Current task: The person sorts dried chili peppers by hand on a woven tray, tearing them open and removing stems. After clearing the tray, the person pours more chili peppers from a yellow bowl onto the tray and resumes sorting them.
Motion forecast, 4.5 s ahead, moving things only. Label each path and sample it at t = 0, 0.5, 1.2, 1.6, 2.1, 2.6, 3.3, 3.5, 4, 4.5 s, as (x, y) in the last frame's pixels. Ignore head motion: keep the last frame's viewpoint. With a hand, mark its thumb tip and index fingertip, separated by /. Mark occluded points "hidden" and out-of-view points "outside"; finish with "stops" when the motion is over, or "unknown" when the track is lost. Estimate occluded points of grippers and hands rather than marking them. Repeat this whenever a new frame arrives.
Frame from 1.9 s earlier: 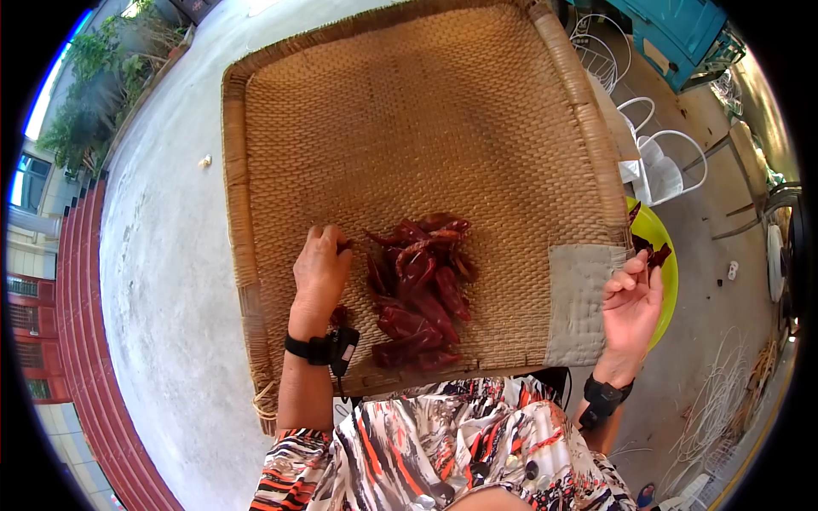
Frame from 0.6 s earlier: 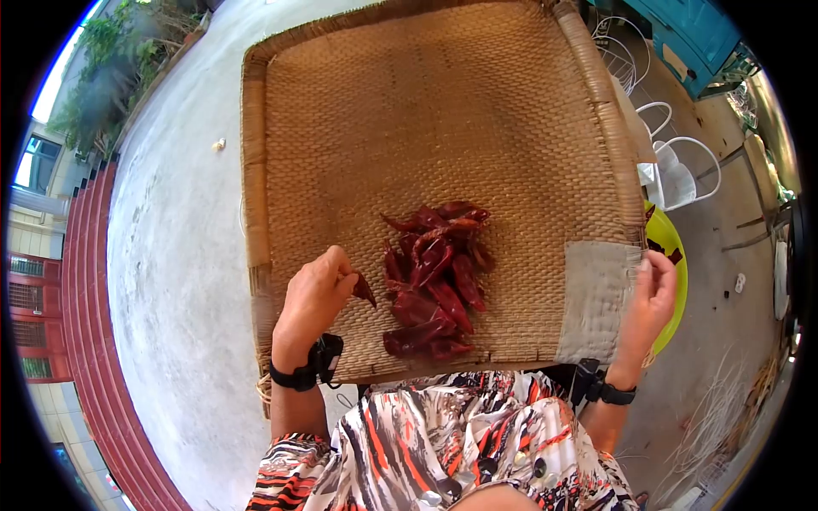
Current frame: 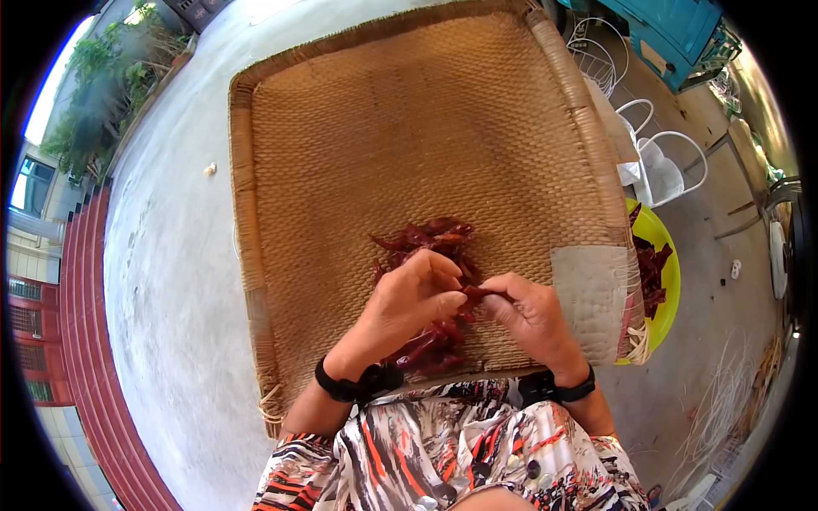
thin dried red chili pepper: hidden (410, 262) (469, 276) hidden hidden hidden hidden hidden hidden hidden
wide dried red chili pepper: hidden hidden hidden hidden (426, 267) (464, 296) (478, 299) (482, 279) hidden hidden
dried red chili pepper: hidden hidden hidden hidden hidden hidden hidden hidden (453, 281) (472, 295)
left hand: (463, 296)/(455, 279) (412, 276)/(404, 255) (454, 303)/(453, 283) (428, 286)/(428, 260) (423, 281)/(420, 245) (466, 291)/(450, 278) (472, 277)/(465, 282) (470, 272)/(465, 271) (449, 294)/(451, 269) (459, 303)/(453, 282)
right hand: (488, 298)/(488, 285) (658, 264)/(645, 248) (488, 280)/(481, 273) (616, 250)/(604, 239) (616, 254)/(597, 243) (490, 301)/(484, 273) (488, 305)/(470, 297) (502, 286)/(483, 286) (660, 270)/(647, 254) (495, 296)/(491, 280)

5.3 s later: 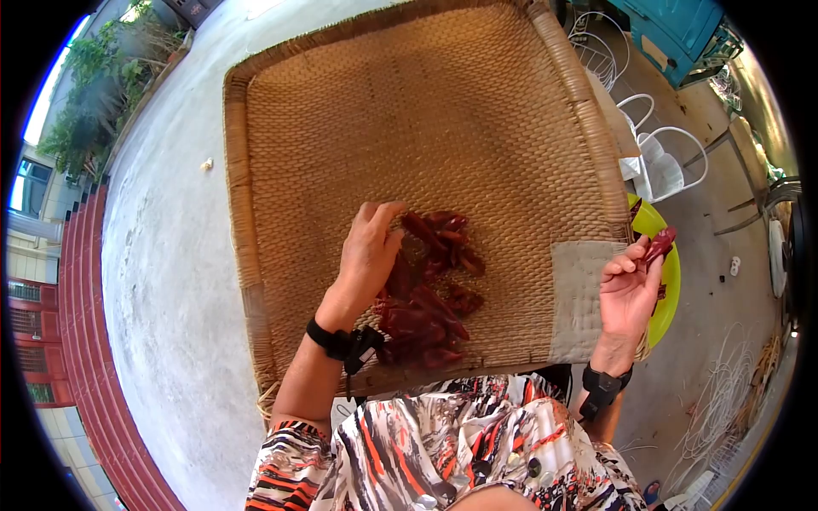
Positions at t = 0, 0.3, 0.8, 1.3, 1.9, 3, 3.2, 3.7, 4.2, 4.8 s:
long dried red chili pepper: (421, 229) (421, 230) (474, 275) (548, 230) hidden hidden hidden hidden hidden hidden
wide dried red chili pepper: hidden hidden (443, 247) (443, 247) (440, 254) (469, 288) (504, 253) hidden hidden hidden
thin orange dried chili pepper: hidden hidden (449, 232) (449, 232) (449, 232) (449, 232) (449, 232) (449, 236) (474, 265) (481, 285)
left hand: (401, 233)/(400, 212) (406, 235)/(407, 221) (449, 282)/(449, 279) (436, 271)/(431, 259) (436, 276)/(432, 249) (446, 271)/(447, 266) (443, 264)/(440, 251) (440, 250)/(449, 238) (468, 273)/(465, 262) (473, 274)/(470, 274)
right hand: (657, 254)/(643, 237) (599, 252)/(586, 244) (483, 287)/(479, 275) (575, 241)/(551, 245) (588, 249)/(572, 242) (496, 287)/(483, 286) (533, 269)/(522, 263) (631, 250)/(610, 233) (492, 285)/(482, 274) (481, 298)/(473, 299)

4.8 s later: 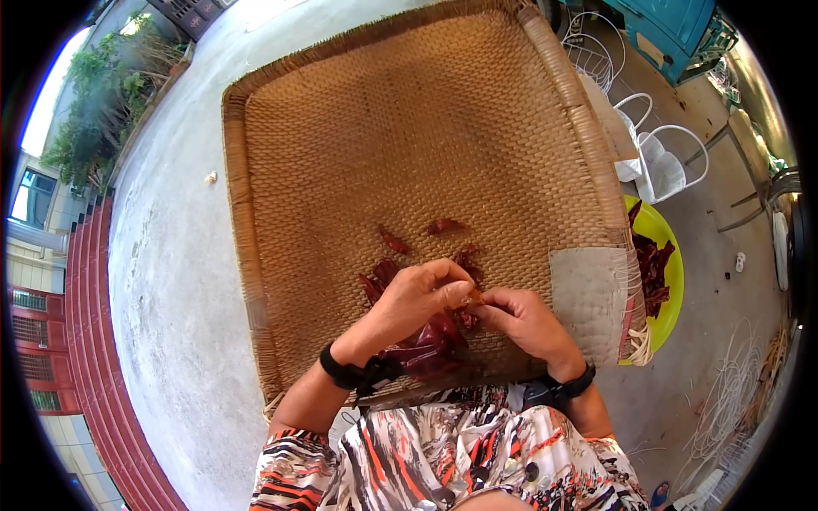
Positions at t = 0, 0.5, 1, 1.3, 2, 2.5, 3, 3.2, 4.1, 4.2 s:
small dried red chili pepper: (445, 226) (445, 226) (465, 272) (482, 300) hidden hidden hidden hidden hidden hidden
small dried red chili pepper: hidden (461, 267) (461, 266) (461, 265) (461, 263) (480, 277) (477, 278) (488, 265) hidden hidden
left hand: (469, 286)/(466, 285) (431, 259)/(439, 236) (461, 288)/(460, 266) (476, 312)/(477, 286) (463, 274)/(448, 257) (473, 278)/(465, 276) (463, 271)/(463, 272) (463, 273)/(461, 265) (465, 274)/(466, 263) (465, 274)/(467, 263)
right hand: (477, 309)/(471, 310) (636, 252)/(618, 233) (506, 285)/(501, 267) (493, 290)/(488, 286) (605, 256)/(588, 251) (496, 285)/(495, 275) (487, 289)/(489, 282) (512, 272)/(512, 267) (504, 279)/(505, 267) (500, 281)/(503, 263)

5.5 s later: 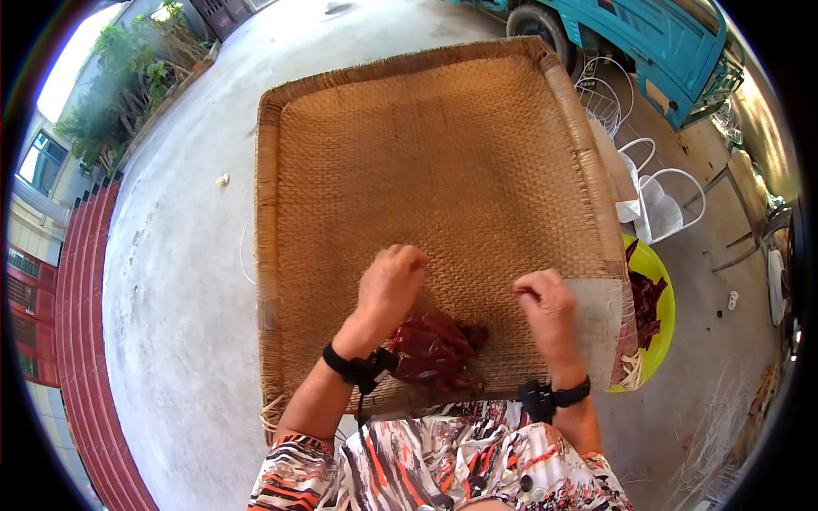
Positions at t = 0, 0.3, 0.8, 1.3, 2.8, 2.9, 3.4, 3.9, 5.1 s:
small tapered dried red chili pepper: hidden (406, 262) (398, 261) (422, 269) (479, 302) (479, 303) (473, 311) hidden hidden
dried red chili pepper: hidden hidden hidden hidden (402, 287) (402, 287) (402, 287) (403, 294) (571, 263)
left hand: (419, 270)/(420, 260) (392, 267)/(401, 250) (390, 267)/(389, 260) (414, 279)/(412, 270) (473, 308)/(472, 310) (471, 310)/(471, 312) (470, 315)/(471, 319) (395, 283)/(391, 261) (443, 315)/(444, 292)
right hand: (526, 292)/(523, 285) (629, 279)/(636, 270) (621, 275)/(623, 266) (609, 294)/(621, 279) (628, 308)/(634, 305) (657, 294)/(663, 293) (478, 311)/(476, 300) (645, 281)/(650, 275) (572, 280)/(566, 271)

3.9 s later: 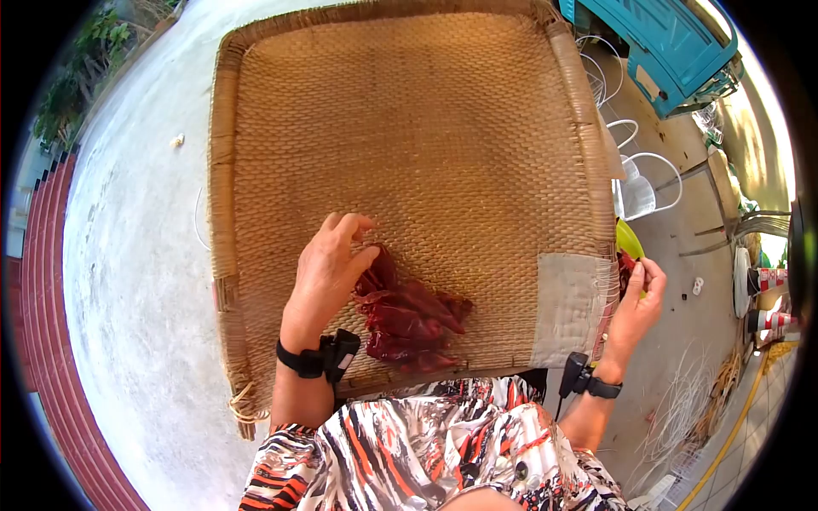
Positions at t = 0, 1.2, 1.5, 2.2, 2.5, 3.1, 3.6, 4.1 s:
dried red chili pepper: (381, 264) (567, 239) hidden hidden hidden hidden hidden hidden
long dried red chili pepper: hidden hidden (423, 289) (460, 281) (472, 286) hidden hidden hidden
thin dried red chili pepper: hidden hidden hidden hidden hidden (445, 262) (480, 287) (607, 257)
left hand: (373, 253)/(367, 227) (427, 289)/(427, 263) (417, 300)/(420, 280) (436, 277)/(432, 269) (452, 275)/(452, 262) (432, 274)/(432, 255) (466, 288)/(465, 282) (457, 293)/(465, 270)
right hand: (636, 265)/(641, 259) (568, 257)/(561, 247) (639, 272)/(630, 261) (486, 294)/(476, 290) (500, 287)/(486, 282) (593, 273)/(582, 265) (497, 289)/(494, 281) (612, 271)/(600, 263)

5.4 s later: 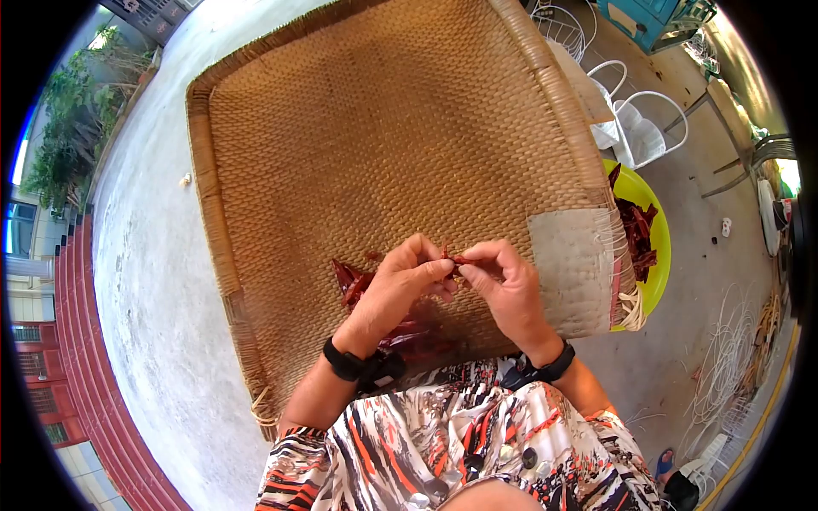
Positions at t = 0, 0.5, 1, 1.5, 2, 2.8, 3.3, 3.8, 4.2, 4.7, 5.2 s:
small dried red chili pepper: (456, 262) (617, 209) hidden hidden hidden hidden hidden hidden hidden hidden hidden
dark red dried chili pepper: hidden hidden hidden hidden hidden (388, 302) (427, 280) (634, 207) hidden hidden hidden
glossy dried red chili pepper: hidden hidden hidden hidden (414, 280) (414, 280) (414, 280) (414, 280) (434, 272) (443, 280) (503, 241)
dried red chili pepper: hidden hidden hidden hidden hidden hidden hidden (344, 276) (344, 276) (344, 276) (355, 263)
left hand: (446, 257)/(440, 262) (441, 285)/(437, 272) (410, 312)/(413, 288) (413, 325)/(417, 305) (392, 283)/(403, 264) (393, 286)/(384, 274) (404, 251)/(403, 256) (416, 286)/(414, 261) (426, 278)/(432, 257) (443, 267)/(433, 254) (377, 266)/(365, 245)
right hand: (464, 270)/(467, 252) (625, 217)/(630, 208) (480, 281)/(485, 271) (576, 229)/(584, 221) (502, 254)/(501, 239) (458, 283)/(457, 270) (443, 295)/(437, 276) (638, 219)/(623, 201) (537, 236)/(522, 229) (439, 298)/(424, 286) (506, 241)/(492, 232)

